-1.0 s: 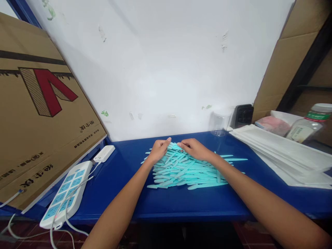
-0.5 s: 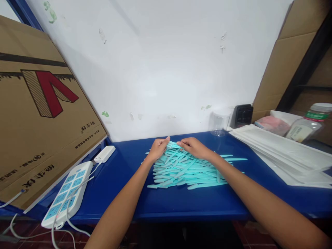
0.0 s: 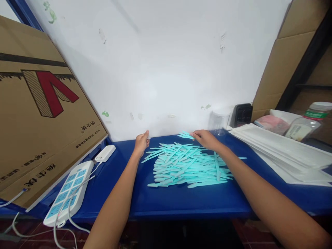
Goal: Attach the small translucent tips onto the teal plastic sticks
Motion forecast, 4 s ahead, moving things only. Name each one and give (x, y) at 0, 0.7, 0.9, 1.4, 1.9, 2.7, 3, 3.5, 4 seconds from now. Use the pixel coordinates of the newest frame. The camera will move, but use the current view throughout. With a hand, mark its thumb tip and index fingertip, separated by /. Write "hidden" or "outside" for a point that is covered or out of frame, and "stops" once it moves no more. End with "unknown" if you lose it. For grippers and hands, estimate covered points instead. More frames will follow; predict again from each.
left hand: (148, 130)/(144, 139) (151, 132)/(147, 141) (151, 133)/(147, 142) (153, 135)/(147, 145) stops

